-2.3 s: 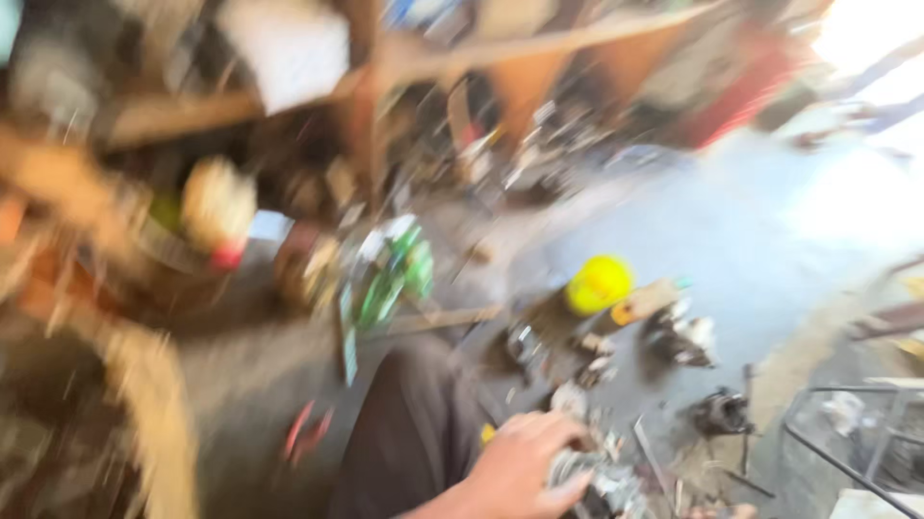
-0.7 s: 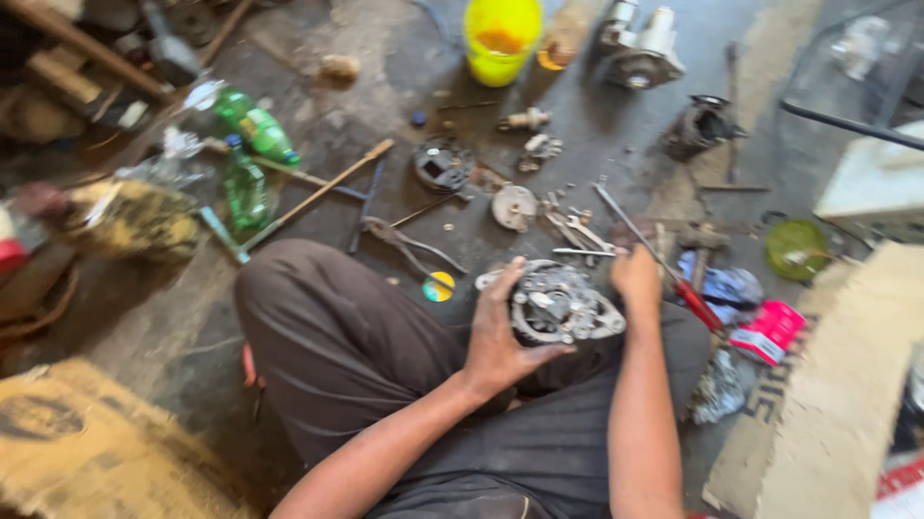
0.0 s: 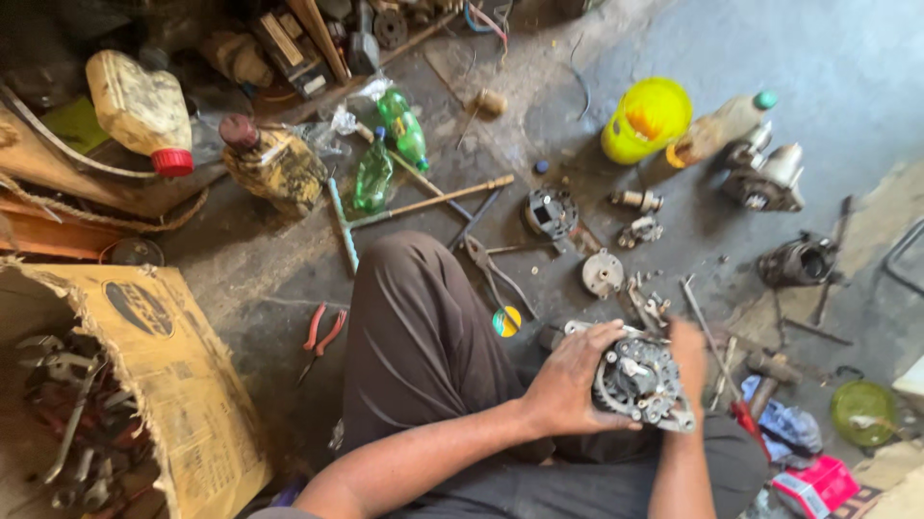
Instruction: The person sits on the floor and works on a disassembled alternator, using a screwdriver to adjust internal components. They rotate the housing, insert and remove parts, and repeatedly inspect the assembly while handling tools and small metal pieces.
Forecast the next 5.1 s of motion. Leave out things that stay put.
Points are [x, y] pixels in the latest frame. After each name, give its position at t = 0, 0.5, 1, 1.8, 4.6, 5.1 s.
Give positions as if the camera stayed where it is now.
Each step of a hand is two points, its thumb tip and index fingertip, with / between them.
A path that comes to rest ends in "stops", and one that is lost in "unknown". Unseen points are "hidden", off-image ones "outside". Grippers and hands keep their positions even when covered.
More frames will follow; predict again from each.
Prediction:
silver alternator: [637, 379] [633, 377] [626, 371] [622, 372] hidden [664, 399]
small open-ended wrench: [650, 340] [651, 327] [652, 313] [664, 325] stops
left hand: [635, 427]/[619, 330] [627, 423]/[615, 325] [615, 413]/[613, 318] [613, 413]/[614, 321] [710, 369]/[707, 314] [663, 398]/[669, 373]
right hand: [651, 337]/[664, 317] [636, 321]/[655, 316] [646, 327]/[651, 325] [617, 351]/[632, 345] unknown

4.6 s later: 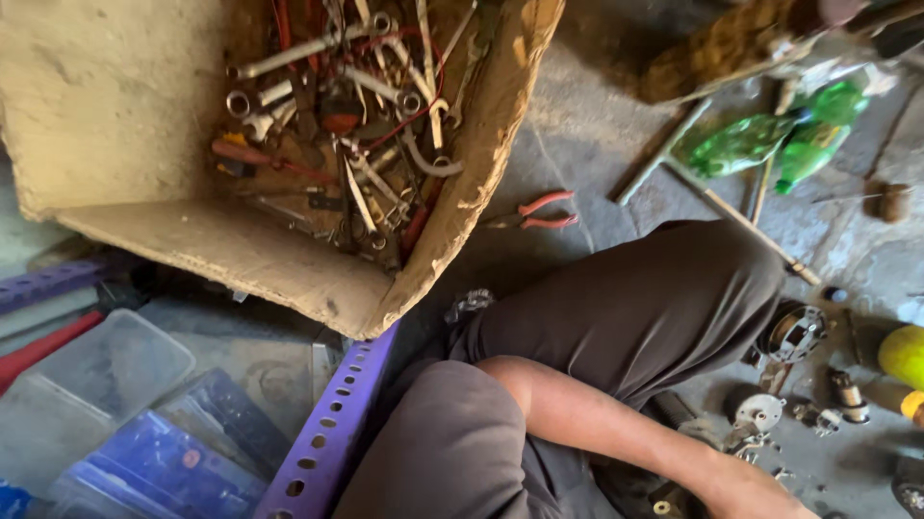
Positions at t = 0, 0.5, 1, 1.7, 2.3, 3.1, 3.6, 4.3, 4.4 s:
silver alternator: hidden outside outside outside outside outside outside [740, 499] [716, 454]
left hand: outside outside outside outside outside outside/[765, 515] outside/[803, 518] outside/[759, 461] [710, 470]/[719, 427]

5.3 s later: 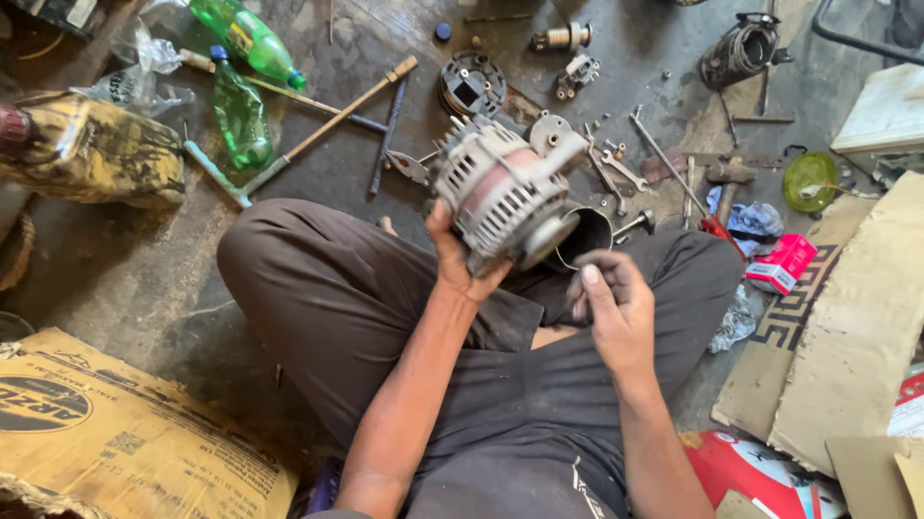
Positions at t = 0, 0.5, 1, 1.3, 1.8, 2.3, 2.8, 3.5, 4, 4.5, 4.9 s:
silver alternator: [502, 195] [501, 184] [521, 199] [512, 196] [503, 191] [529, 219] [521, 219] [529, 219] [540, 232] [717, 354] [800, 374]
left hand: [433, 211]/[497, 180] [439, 196]/[502, 173] [470, 210]/[508, 184] [450, 208]/[505, 181] [453, 205]/[497, 179] [482, 223]/[517, 198] [472, 215]/[511, 192] [480, 213]/[521, 188] [491, 238]/[526, 212] [665, 447]/[733, 264] [777, 501]/[864, 268]
right hand: [592, 272]/[581, 265] [526, 263]/[567, 196] [538, 262]/[579, 214] [582, 255]/[559, 257] [582, 244]/[584, 252] [563, 261]/[584, 231] [523, 281]/[578, 245] [528, 279]/[585, 249] [539, 297]/[596, 269] [663, 363]/[743, 321] [744, 423]/[833, 368]

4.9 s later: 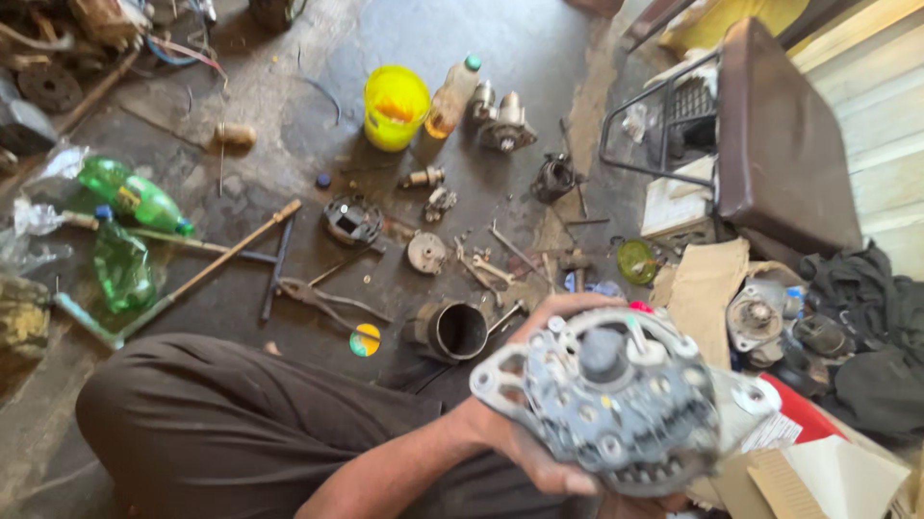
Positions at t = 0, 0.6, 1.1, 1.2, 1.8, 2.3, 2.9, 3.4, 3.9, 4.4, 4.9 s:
silver alternator: [621, 399] [561, 380] [559, 382] [562, 382] [560, 373] [523, 339] [517, 347] [515, 352] [513, 355] [521, 356] [503, 325]
left hand: [578, 485]/[605, 304] [501, 450]/[542, 294] [505, 449]/[542, 287] [504, 446]/[546, 291] [504, 436]/[540, 290] [485, 400]/[511, 273] [478, 407]/[515, 280] [465, 410]/[516, 284] [464, 416]/[511, 279] [467, 410]/[523, 284] [457, 359]/[487, 265]
right hand: [617, 464]/[666, 398] [597, 469]/[632, 382] [596, 471]/[630, 378] [597, 468]/[636, 377] [595, 465]/[633, 375] [547, 410]/[600, 333] [524, 414]/[582, 368] [536, 424]/[586, 372] [525, 423]/[588, 380] [541, 426]/[592, 374] [510, 395]/[562, 347]

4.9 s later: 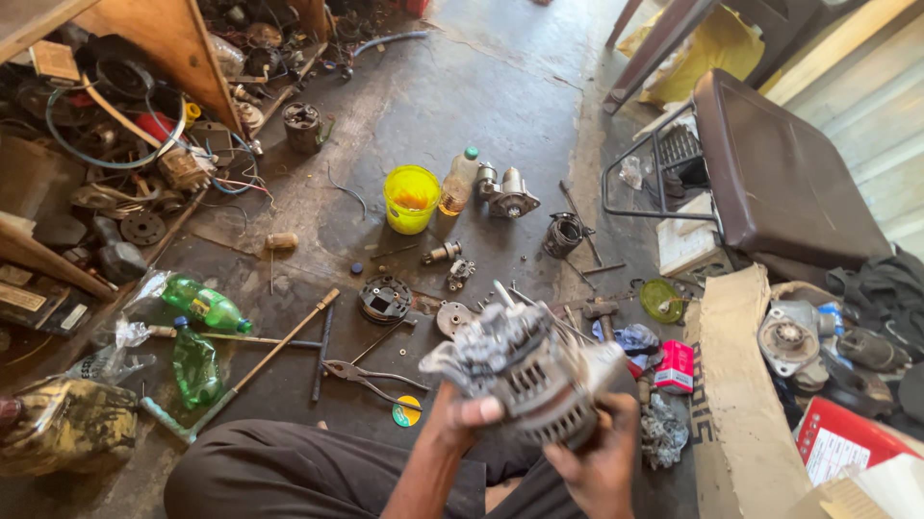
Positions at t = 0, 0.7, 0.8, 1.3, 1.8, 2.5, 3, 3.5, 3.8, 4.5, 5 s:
silver alternator: [528, 375] [449, 331] [449, 331] [527, 382] [510, 384] [511, 381] [507, 383] [507, 381] [506, 381] [495, 381] [496, 381]
black smartphone: hidden hidden hidden hidden hidden hidden hidden hidden [771, 291] outside outside
left hand: [487, 409]/[505, 321] [397, 343]/[437, 306] [411, 343]/[438, 307] [550, 417]/[505, 338] [519, 426]/[493, 344] [514, 432]/[484, 344] [512, 431]/[482, 347] [511, 430]/[481, 345] stops
right hand: [547, 445]/[591, 392] [556, 377]/[521, 402] [570, 376]/[543, 380] [577, 368]/[547, 350] [543, 391]/[532, 358] [733, 281]/[716, 271] [881, 81]/[793, 80] unknown

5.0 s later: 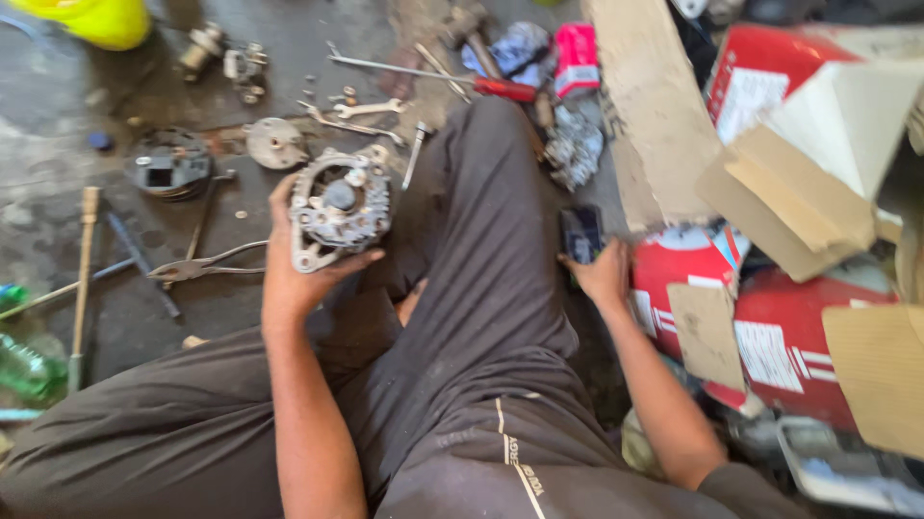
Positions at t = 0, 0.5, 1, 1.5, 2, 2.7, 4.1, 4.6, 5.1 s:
right hand: [559, 254]/[608, 237] [561, 251]/[610, 233] [563, 249]/[613, 232] [561, 250]/[610, 237] [563, 249]/[605, 238] [589, 274]/[600, 235] [592, 258]/[600, 240] [591, 253]/[601, 239] [605, 253]/[615, 231]

